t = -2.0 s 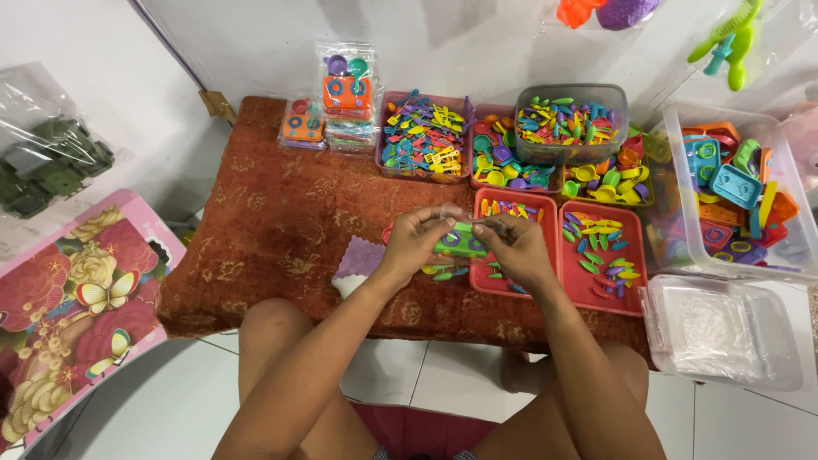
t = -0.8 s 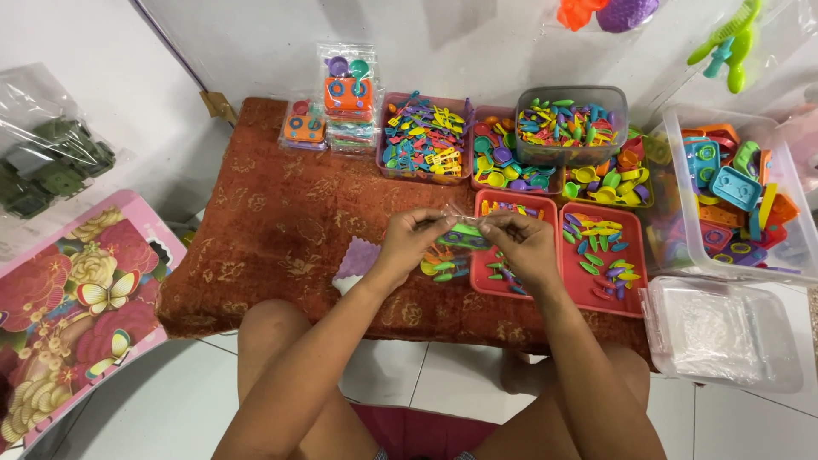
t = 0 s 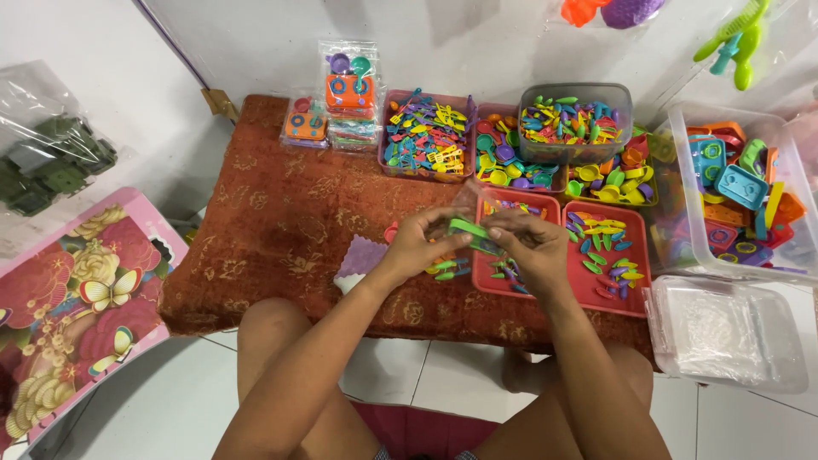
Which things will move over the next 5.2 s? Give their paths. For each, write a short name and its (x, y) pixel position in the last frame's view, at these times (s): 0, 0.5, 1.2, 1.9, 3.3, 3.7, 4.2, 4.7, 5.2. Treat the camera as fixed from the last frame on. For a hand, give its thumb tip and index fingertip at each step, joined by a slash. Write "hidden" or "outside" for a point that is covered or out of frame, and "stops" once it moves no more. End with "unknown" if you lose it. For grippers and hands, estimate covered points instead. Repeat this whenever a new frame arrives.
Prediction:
clear plastic bag: (470, 220) (474, 231) (487, 241) (472, 218) (424, 218) (456, 239) (464, 244) stops
green toy stove: (472, 234) (472, 249) (476, 265) (493, 247) (423, 268) (429, 286) (434, 291) stops
pair of small blue toy pieces: (463, 266) (463, 266) (463, 266) (463, 266) (468, 229) (517, 201) (495, 212) (478, 220) (491, 213)
left hand: (471, 240)/(467, 211) (470, 258)/(466, 240) (473, 275)/(476, 261) (499, 282)/(469, 215) (422, 205)/(439, 200) (455, 238)/(467, 234) (467, 250)/(480, 245) (464, 248)/(478, 231) (467, 253)/(482, 232)
right hand: (487, 233)/(493, 226) (494, 239)/(498, 228) (505, 238)/(511, 232) (460, 224)/(470, 215) (481, 237)/(471, 225) (526, 207)/(538, 195) (497, 221)/(509, 205) (489, 224)/(495, 214) (504, 212)/(508, 201)

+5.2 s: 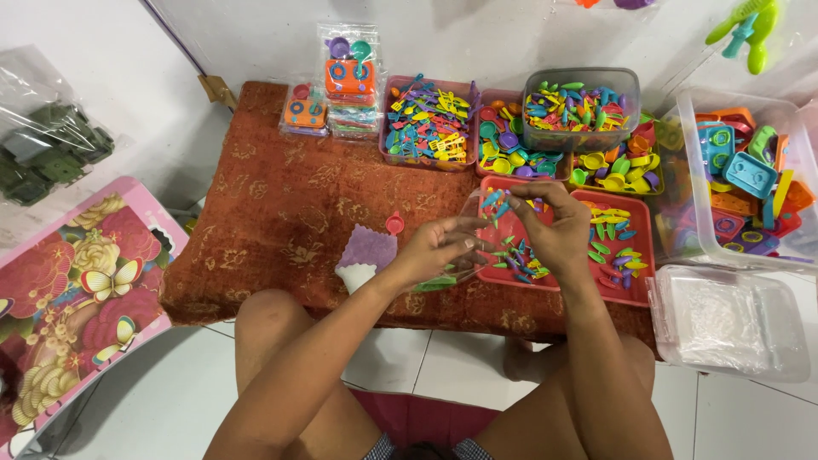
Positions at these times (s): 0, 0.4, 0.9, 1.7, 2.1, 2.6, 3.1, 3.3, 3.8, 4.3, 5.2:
clear plastic bag: (467, 236) (465, 236) (462, 231) (496, 198) (499, 191) (494, 191) (488, 187) (476, 190) (424, 165) (427, 169) (477, 234)
green toy stove: (436, 282) (436, 280) (442, 268) (465, 249) (466, 257) (468, 250) (470, 252) (462, 251) (415, 213) (417, 228) (453, 274)
pair of small blue toy pieces: (496, 203) (485, 221) (473, 212) (482, 218) (469, 235) (479, 227) (476, 254) hidden hidden hidden hidden
pair of green toy vegetables: (446, 263) (446, 263) (446, 263) (446, 263) (446, 263) (446, 263) (446, 263) (446, 263) (446, 263) (449, 252) (507, 205)
left hand: (471, 244)/(487, 223) (471, 241)/(481, 219) (469, 233)/(479, 218) (466, 253)/(470, 241) (470, 252)/(476, 237) (461, 249)/(471, 229) (464, 258)/(476, 239) (469, 245)/(471, 219) (425, 182)/(428, 172) (418, 180)/(428, 175) (475, 245)/(484, 239)
right hand: (509, 202)/(514, 191) (500, 215)/(499, 206) (482, 216)/(479, 208) (539, 176)/(525, 159) (485, 241)/(491, 212) (490, 228)/(494, 211) (484, 230)/(485, 216) (478, 231)/(480, 219) (454, 254)/(451, 245) (466, 261)/(461, 254) (517, 207)/(514, 192)

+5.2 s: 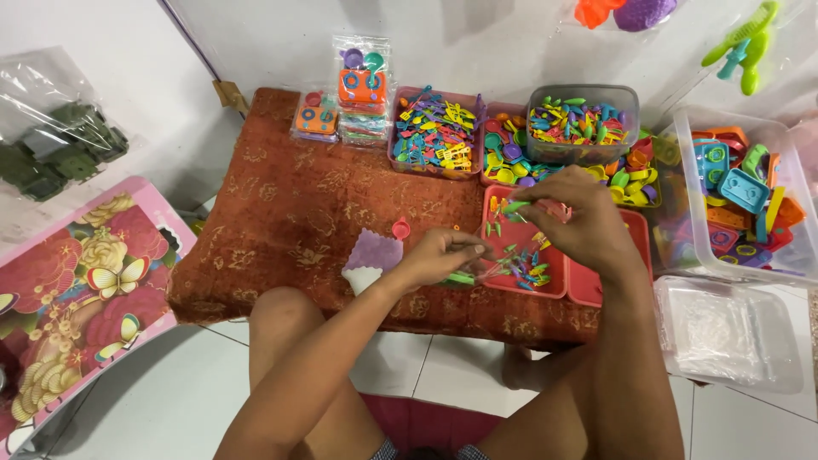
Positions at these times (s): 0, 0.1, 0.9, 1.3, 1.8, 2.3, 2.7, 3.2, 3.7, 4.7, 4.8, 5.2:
clear plastic bag: (483, 238) (482, 237) (483, 228) (506, 218) (494, 192) (502, 181) (498, 179) (501, 175) (494, 181) (494, 175) (482, 173) (481, 167)
green toy stove: (458, 277) (459, 277) (464, 274) (485, 261) (481, 250) (484, 244) (479, 241) (486, 236) (485, 233) stops
pair of green toy vegetables: (515, 207) (506, 215) (498, 215) (517, 210) (486, 230) (489, 220) (483, 219) (487, 217) (488, 219) (478, 230) stops
left hand: (480, 249)/(488, 244) (479, 247)/(490, 239) (481, 237)/(487, 223) (471, 262)/(474, 255) (472, 249)/(478, 233) (466, 234)/(478, 220) (466, 232)/(476, 221) (471, 227)/(475, 216) (471, 227)/(477, 215) (460, 222)/(472, 211) stops
right hand: (523, 212)/(520, 198) (516, 216)/(511, 202) (514, 210)/(512, 198) (534, 205)/(532, 188) (497, 238)/(500, 214) (501, 231)/(505, 209) (497, 229)/(501, 215) (498, 212)/(503, 204) (502, 212)/(500, 220) (495, 219)/(497, 206) (492, 224)/(497, 201) (485, 235)/(491, 203)

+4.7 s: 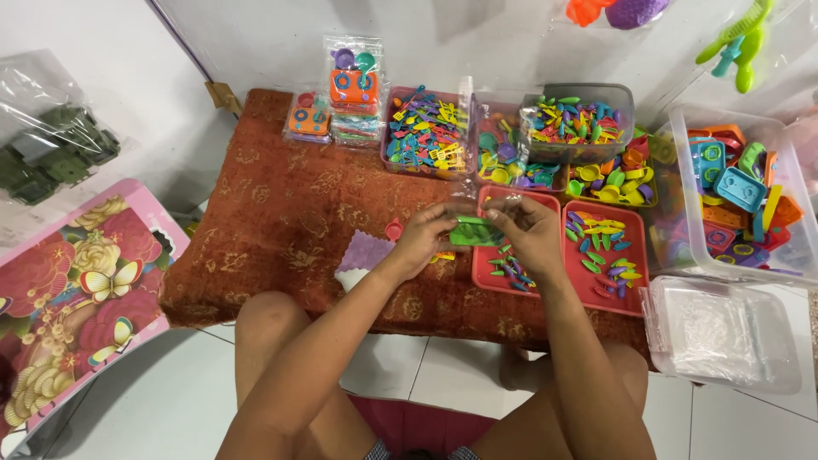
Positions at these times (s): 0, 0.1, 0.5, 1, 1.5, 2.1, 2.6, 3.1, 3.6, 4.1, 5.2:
clear plastic bag: (487, 172) (475, 171) (474, 165) (462, 163) (416, 153) (416, 161) (465, 199) (470, 221) stops
green toy stove: (476, 233) (475, 232) (475, 229) (470, 226) (408, 215) (407, 227) (439, 251) (452, 261) (447, 257) stops
pair of green toy vegetables: (472, 229) (469, 231) (467, 232) (463, 228) (405, 219) (402, 232) hidden hidden hidden hidden hidden
pair of orange toy utensils: hidden hidden hidden (438, 247) (426, 241) (439, 236) (485, 208) (480, 215) (466, 214) (468, 217) (502, 201)
left hand: (454, 221)/(466, 209) (454, 217)/(467, 205) (452, 215)/(464, 205) (452, 204)/(456, 194) (407, 175)/(410, 163) (407, 182)/(409, 171) (452, 217)/(455, 205) (464, 235)/(457, 208) (463, 233)/(464, 214) (458, 234)/(461, 218) (463, 226)/(468, 222)
right hand: (488, 217)/(490, 204) (486, 223)/(490, 199) (479, 233)/(484, 201) (482, 234)/(485, 210) (434, 248)/(436, 237) (454, 241)/(443, 226) (512, 195)/(500, 194) (492, 211)/(493, 203) (485, 215)/(491, 202) (478, 225)/(487, 202) (523, 191)/(524, 181)

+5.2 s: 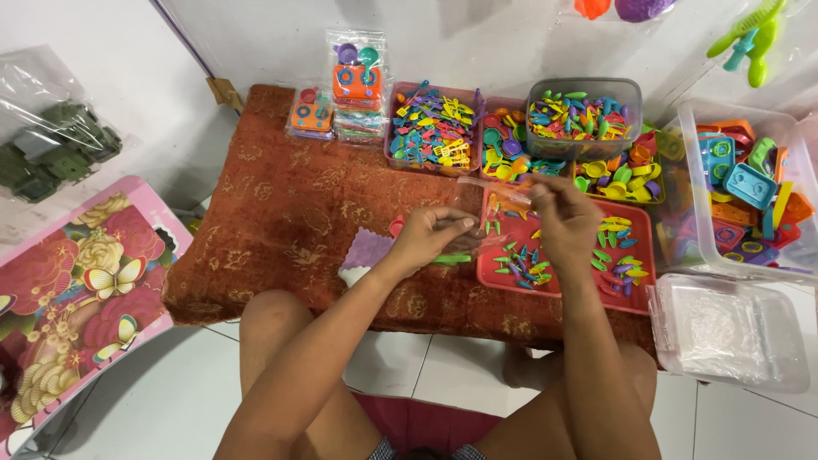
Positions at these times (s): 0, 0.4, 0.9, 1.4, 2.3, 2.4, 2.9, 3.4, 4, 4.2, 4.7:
pair of orange toy utensils: (514, 199) (549, 195) (505, 201) (485, 209) (475, 206) (472, 214) (472, 217) (478, 212) (478, 214) (473, 217) (473, 220)
left hand: (472, 224)/(477, 219) (474, 229)/(475, 222) (478, 235)/(481, 224) (476, 232)/(477, 220) (475, 231)/(473, 211) (473, 229)/(472, 211) (476, 225)/(473, 206) (481, 249)/(479, 220) (480, 245)/(470, 249) (483, 246)/(470, 249) (479, 254)/(481, 240)
right hand: (533, 189)/(534, 179) (563, 190)/(589, 180) (516, 201)/(526, 187) (502, 213)/(504, 195) (494, 207)/(495, 197) (488, 211)/(487, 204) (496, 204)/(497, 197) (502, 210)/(508, 200) (495, 213)/(498, 202) (494, 211)/(496, 205) (497, 217)/(502, 206)

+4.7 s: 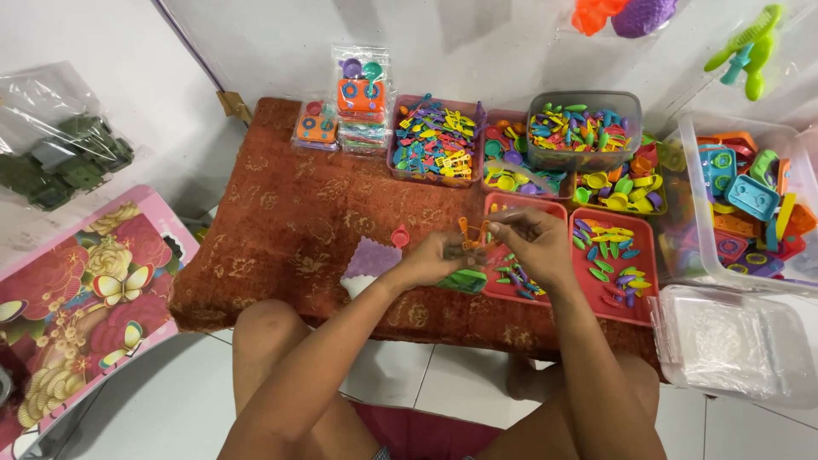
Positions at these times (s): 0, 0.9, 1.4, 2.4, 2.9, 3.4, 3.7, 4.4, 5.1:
clear plastic bag: (483, 226) (479, 207) (472, 203) (499, 202) (492, 205) (503, 201) (494, 194) (459, 203) (418, 184)
green toy stove: (463, 279) (466, 273) (468, 267) (471, 265) (472, 265) (471, 263) (469, 256) (462, 240) (411, 233)
pair of orange toy utensils: (472, 234) (465, 234) (468, 229) (480, 235) (478, 239) (475, 256) (469, 260) (441, 248) (412, 235)
left hand: (478, 266)/(480, 253) (467, 259)/(470, 236) (468, 258)/(470, 240) (460, 262)/(469, 241) (461, 254)/(468, 237) (464, 241)/(470, 236) (466, 236)/(469, 233) (456, 225)/(445, 182) (406, 191)/(405, 181)
right hand: (495, 230)/(499, 220) (488, 238)/(491, 221) (477, 237)/(484, 218) (487, 220)/(490, 214) (488, 225)/(491, 220) (492, 220)/(496, 216) (498, 216)/(498, 208) (471, 236)/(472, 228) (426, 271)/(431, 261)

